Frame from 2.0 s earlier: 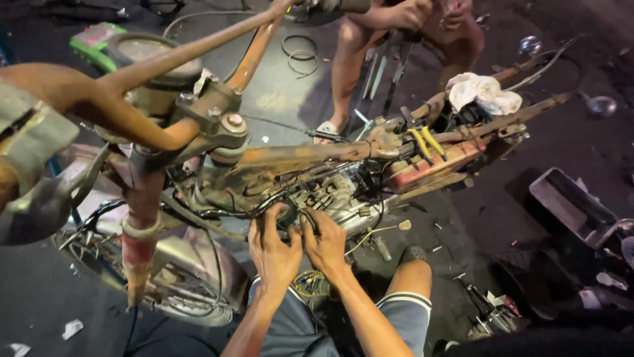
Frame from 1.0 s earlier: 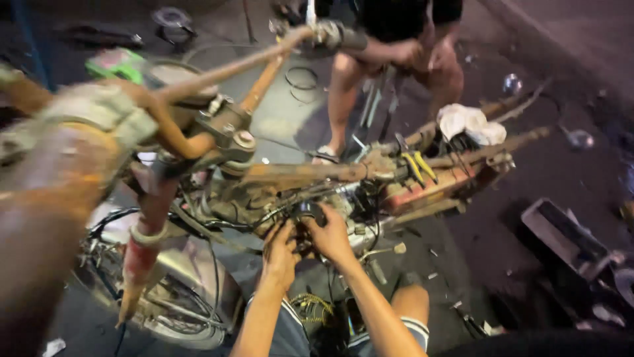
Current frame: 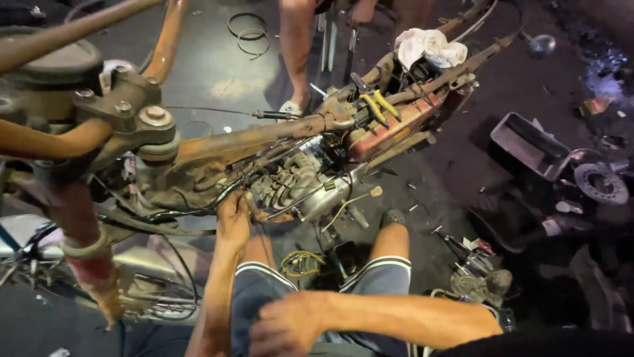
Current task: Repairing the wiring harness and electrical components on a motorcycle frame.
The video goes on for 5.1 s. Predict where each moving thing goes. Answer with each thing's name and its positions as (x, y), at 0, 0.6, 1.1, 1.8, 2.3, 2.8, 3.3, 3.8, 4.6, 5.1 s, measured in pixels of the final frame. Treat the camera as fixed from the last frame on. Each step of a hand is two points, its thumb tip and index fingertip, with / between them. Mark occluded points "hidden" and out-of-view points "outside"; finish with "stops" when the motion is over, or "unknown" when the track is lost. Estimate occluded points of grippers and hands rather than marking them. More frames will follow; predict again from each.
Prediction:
roll of black electrical tape with green core: (297, 149) (336, 103) (337, 108) stops
left hand: (245, 196)/(250, 206) (244, 199)/(248, 199) (250, 253)/(227, 233) (256, 205)/(253, 195) (251, 201)/(240, 192) (262, 211)/(238, 188) (227, 255)/(219, 237) (229, 247)/(221, 228) (215, 212)/(218, 200) (227, 213)/(227, 193)
right hand: outside/(254, 353) (326, 116)/(324, 102) (280, 201)/(282, 194) (271, 181)/(271, 173) (259, 198)/(252, 192) (242, 200)/(239, 190) (239, 186)/(236, 189) (231, 193)/(235, 188) (238, 198)/(235, 190) (224, 200)/(222, 198)

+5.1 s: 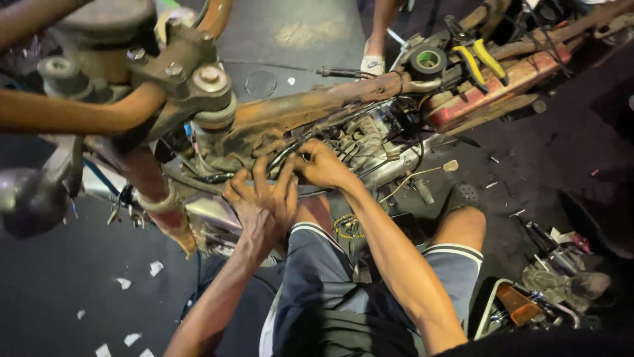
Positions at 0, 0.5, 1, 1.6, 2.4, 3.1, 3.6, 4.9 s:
black taped wiring harness: (294, 147) (292, 149) (287, 159) (302, 155) (319, 130) stops
left hand: (292, 181)/(293, 161) (283, 180)/(285, 162) (283, 191)/(291, 171) (327, 209)/(333, 195) (326, 127)/(318, 135) (326, 128)/(322, 132) (328, 127)/(327, 128) (329, 127)/(331, 131)
right hand: (290, 164)/(287, 161) (293, 165)/(296, 157) (293, 187)/(288, 162) (351, 161)/(344, 170) (365, 117)/(372, 109) (348, 117)/(345, 108) (341, 114)/(338, 119) (340, 113)/(340, 113)

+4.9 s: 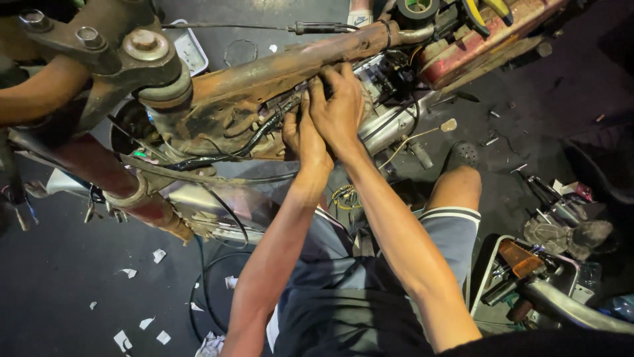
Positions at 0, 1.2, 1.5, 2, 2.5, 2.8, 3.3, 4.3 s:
black taped wiring harness: (292, 102) (303, 101) (305, 97) (294, 104) (308, 95) (304, 96) (313, 88) (310, 89)
left hand: (305, 96)/(309, 101) (311, 98)/(308, 102) (308, 94)/(306, 103) (304, 99)/(308, 106) (314, 81)/(316, 90) (314, 84)/(317, 93) (324, 89)/(323, 94) (324, 83)/(320, 96)
right hand: (315, 78)/(315, 79) (346, 95)/(343, 91) (337, 79)/(332, 90) (323, 81)/(331, 85) (334, 81)/(342, 97) (334, 84)/(336, 80) (334, 77)/(342, 74) (336, 85)/(336, 65)

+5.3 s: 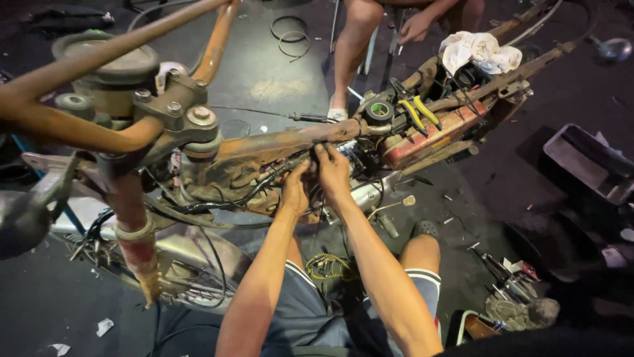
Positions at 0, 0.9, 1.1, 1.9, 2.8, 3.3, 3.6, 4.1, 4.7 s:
black taped wiring harness: (300, 160) (294, 154) (291, 158) (303, 121) (242, 59) (239, 76) (259, 89) (259, 86) (259, 98)
left hand: (309, 161)/(312, 162) (306, 145)/(310, 146) (303, 146)/(312, 151) (294, 137)/(301, 123) (246, 54)/(242, 66) (238, 68)/(234, 84) (248, 100)/(247, 113) (246, 109)/(254, 113) (256, 104)/(239, 104)
right hand: (320, 146)/(320, 142) (305, 158)/(315, 147) (307, 149)/(318, 135) (323, 128)/(324, 114) (258, 79)/(263, 84) (279, 81)/(278, 88) (274, 73)/(271, 75) (265, 70)/(272, 80) (286, 103)/(294, 105)

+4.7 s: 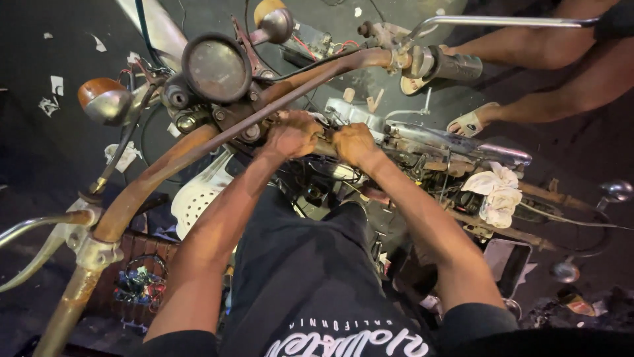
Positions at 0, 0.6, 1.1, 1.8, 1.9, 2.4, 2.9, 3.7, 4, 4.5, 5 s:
black taped wiring harness: (327, 129) (328, 132) (330, 136) (347, 146) (350, 147) (347, 147) (342, 144) (341, 142) (336, 142) (343, 147) (337, 143)
left hand: (317, 139)/(311, 121) (319, 146)/(314, 138) (319, 144)/(316, 136) (324, 140)/(319, 140) (339, 137)/(330, 137) (333, 131)/(335, 129) (331, 125)/(329, 125) (335, 130)/(327, 133) (335, 126)/(331, 131) (332, 144)/(338, 143) (332, 146)/(337, 140)
right hand: (338, 148)/(342, 152) (340, 157)/(344, 152) (340, 153)/(340, 147) (379, 149)/(374, 149) (380, 155)/(378, 156) (401, 162)/(400, 161) (373, 177)/(370, 171) (344, 162)/(343, 159) (338, 152)/(336, 148) (351, 152)/(348, 150) (338, 147)/(337, 144)

